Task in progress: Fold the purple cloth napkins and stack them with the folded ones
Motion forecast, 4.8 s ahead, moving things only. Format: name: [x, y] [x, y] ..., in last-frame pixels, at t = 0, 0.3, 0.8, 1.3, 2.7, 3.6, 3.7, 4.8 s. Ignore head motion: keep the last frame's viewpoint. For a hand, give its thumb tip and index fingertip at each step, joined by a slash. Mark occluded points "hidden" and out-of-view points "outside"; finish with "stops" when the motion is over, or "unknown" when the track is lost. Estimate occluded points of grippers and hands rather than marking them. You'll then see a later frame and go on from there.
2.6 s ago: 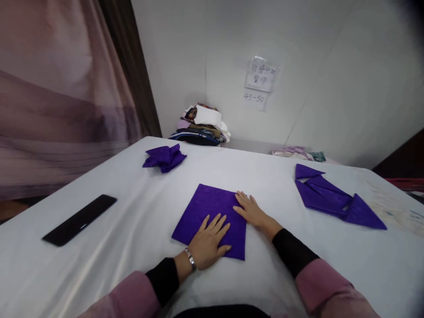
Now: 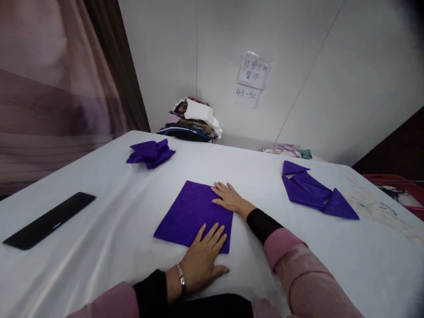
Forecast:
left hand: [228, 271]/[230, 236] [229, 271]/[230, 236] [219, 258]/[221, 226] [183, 247]/[180, 221] [221, 275]/[228, 242] [194, 235]/[192, 213] [193, 234]/[191, 213] [197, 195]/[196, 186]
right hand: [213, 202]/[211, 188] [216, 189]/[217, 179] [214, 221]/[212, 204] [209, 269]/[206, 236] [231, 205]/[230, 194] [193, 266]/[191, 231] stops

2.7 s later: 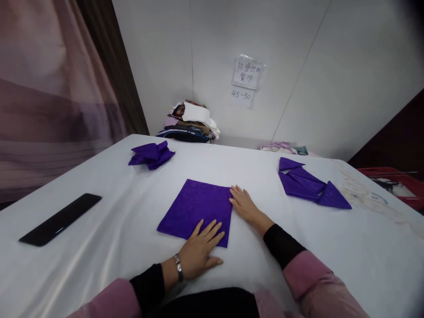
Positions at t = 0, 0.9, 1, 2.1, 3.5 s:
left hand: [222, 262]/[228, 233] [196, 228]/[193, 209] [195, 228]/[193, 209] [198, 192]/[196, 184] [213, 235]/[218, 220]
right hand: [230, 200]/[229, 190] [196, 255]/[194, 225] [196, 254]/[194, 225] [195, 253]/[194, 224] [234, 222]/[238, 224]

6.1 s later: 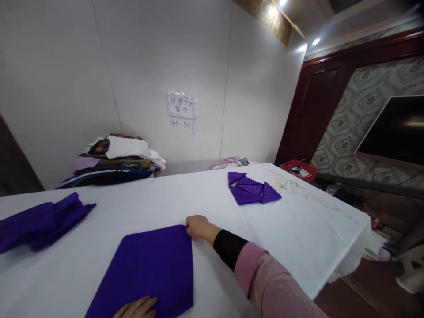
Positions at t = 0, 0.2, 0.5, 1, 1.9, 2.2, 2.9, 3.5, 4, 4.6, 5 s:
purple cloth napkin: [152, 269] [143, 271] [158, 275] [162, 281] [160, 285] [167, 282] [168, 285] [169, 287] [170, 287] [170, 285] [171, 282]
right hand: [190, 232]/[187, 231] [196, 238]/[194, 237] [208, 262]/[205, 252] [204, 286]/[197, 280] [188, 268]/[176, 271] [219, 269]/[208, 267] [199, 228]/[194, 218] [194, 225]/[192, 218] [191, 225]/[189, 216] [190, 224]/[189, 215] [188, 224]/[187, 215]

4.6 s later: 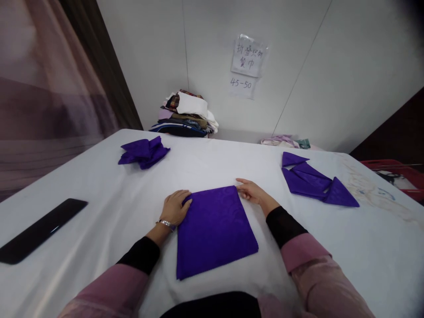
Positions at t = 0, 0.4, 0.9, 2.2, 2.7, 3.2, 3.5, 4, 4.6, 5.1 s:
purple cloth napkin: [215, 227] [215, 225] [214, 225] [212, 226] [208, 224] [208, 225] [208, 226] [209, 226] [210, 232] [217, 243]
left hand: [191, 200]/[192, 194] [191, 199]/[192, 194] [216, 230]/[219, 216] [226, 254]/[231, 234] [219, 234]/[219, 235] [227, 232]/[216, 242] [228, 232]/[214, 241] [227, 229]/[214, 242] [239, 262]/[228, 262] [218, 260]/[221, 249]
right hand: [237, 188]/[236, 180] [235, 187]/[234, 179] [252, 207]/[247, 198] [245, 237]/[239, 227] [234, 225]/[231, 211] [233, 226]/[233, 225] [236, 226]/[234, 214] [242, 228]/[241, 230] [241, 236]/[239, 232] [240, 245]/[233, 236]

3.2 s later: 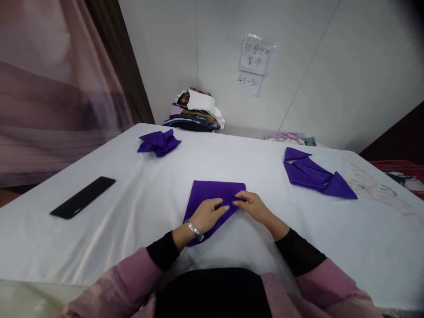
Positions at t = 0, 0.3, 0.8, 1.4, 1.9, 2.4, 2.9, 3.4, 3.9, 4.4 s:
purple cloth napkin: [213, 201] [213, 201] [214, 200] [214, 205] [220, 213] [212, 211] [209, 211] stops
left hand: [228, 206]/[219, 213] [230, 206]/[217, 212] [229, 203]/[218, 212] [238, 229]/[229, 229] [221, 225]/[223, 220] [200, 239]/[196, 211] [185, 251]/[190, 222] [181, 248]/[189, 227] [176, 248]/[183, 232] [171, 249]/[184, 237]
right hand: [234, 202]/[234, 203] [236, 204]/[235, 194] [242, 204]/[240, 204] [241, 210]/[239, 207] [239, 215]/[233, 208] [208, 190]/[204, 186] [209, 190]/[204, 185] stops

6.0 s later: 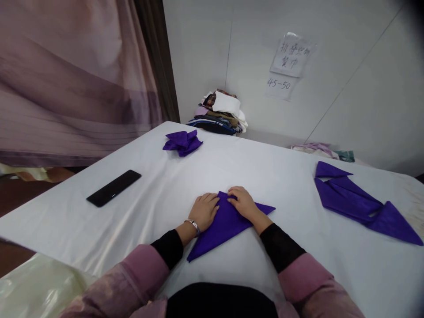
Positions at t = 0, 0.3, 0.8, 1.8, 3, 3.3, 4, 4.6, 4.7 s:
left hand: [218, 206]/[222, 200] [218, 205]/[222, 200] [218, 205]/[222, 200] [217, 205]/[221, 199] [226, 212]/[228, 200] [229, 218]/[228, 201] stops
right hand: [229, 199]/[227, 197] [228, 199]/[225, 196] [228, 200]/[223, 195] [229, 197]/[225, 198] [225, 195]/[222, 188] [229, 194]/[223, 186] [271, 200]/[271, 189] [256, 218]/[260, 200] [259, 217]/[263, 200]

